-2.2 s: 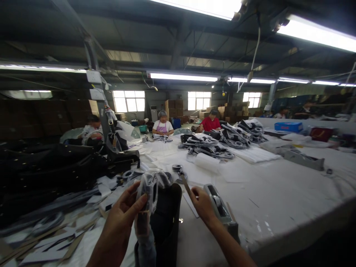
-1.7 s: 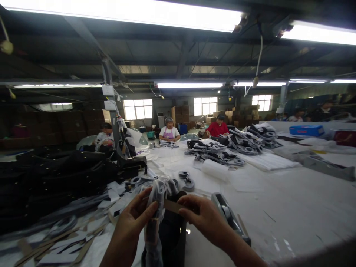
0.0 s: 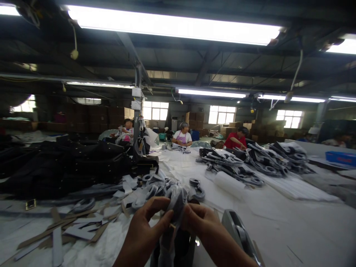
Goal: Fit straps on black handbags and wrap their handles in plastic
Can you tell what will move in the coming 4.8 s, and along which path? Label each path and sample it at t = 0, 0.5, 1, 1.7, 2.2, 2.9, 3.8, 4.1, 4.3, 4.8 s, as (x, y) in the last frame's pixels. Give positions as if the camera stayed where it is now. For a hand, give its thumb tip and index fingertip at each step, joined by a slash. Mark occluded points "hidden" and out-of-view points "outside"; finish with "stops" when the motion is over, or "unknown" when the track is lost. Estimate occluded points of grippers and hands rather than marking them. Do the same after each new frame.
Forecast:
black handbag with plastic-wrapped strap: (178, 241) (176, 239) (179, 227) (194, 231) (195, 242) (201, 255) (200, 248) (193, 244) (192, 249) (190, 248)
brown and white cardboard strip: (175, 218) (171, 215) (167, 219) (174, 220) (175, 218) (175, 222) (177, 220) (179, 222) (179, 223) (177, 224)
left hand: (174, 210)/(169, 203) (172, 213)/(168, 204) (168, 214)/(168, 207) (163, 231)/(173, 206) (174, 221)/(173, 206) (177, 220)/(170, 206) (180, 220)/(172, 207) (182, 223)/(175, 209) (181, 230)/(176, 213) (180, 231)/(177, 214)
right hand: (186, 204)/(175, 212) (175, 213)/(169, 206) (169, 214)/(172, 216) (179, 215)/(176, 217) (181, 219)/(177, 214) (258, 250)/(258, 261) outside (201, 242)/(193, 260) (184, 228)/(180, 243) (179, 229)/(177, 240)

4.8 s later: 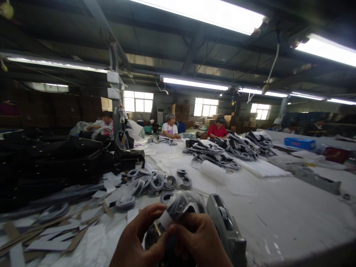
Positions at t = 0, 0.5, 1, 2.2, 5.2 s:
black handbag with plastic-wrapped strap: (179, 241) (184, 239) (189, 233) (181, 220) (200, 222)
brown and white cardboard strip: (166, 220) (166, 222) (171, 222) (192, 165) hidden
right hand: (167, 225)/(166, 235) (172, 219)/(174, 237) (185, 230)/(182, 206) (187, 154)/(183, 158) unknown

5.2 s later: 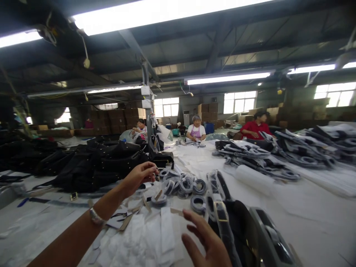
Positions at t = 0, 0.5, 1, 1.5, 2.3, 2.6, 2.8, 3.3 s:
paper hang tag with white string: hidden (187, 236) (192, 258) outside (204, 266) outside outside outside
left hand: (158, 167)/(156, 169) (186, 190)/(182, 187) (191, 203)/(189, 197) (196, 212)/(196, 208) (189, 231)/(188, 215) (186, 249)/(193, 226) (188, 260)/(194, 230) outside/(197, 237)

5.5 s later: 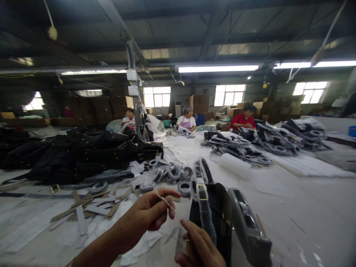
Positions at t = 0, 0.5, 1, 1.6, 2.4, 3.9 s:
paper hang tag with white string: (182, 243) (194, 242) (200, 241) outside outside (231, 236)
left hand: (174, 197)/(180, 196) (198, 198)/(204, 196) (198, 197)/(200, 194) (212, 207)/(208, 195) (218, 224)/(218, 213) (186, 213)/(189, 211)
right hand: (179, 256)/(183, 225) outside/(189, 216) (205, 249)/(201, 220) outside/(225, 252) outside/(228, 262) (231, 237)/(226, 232)

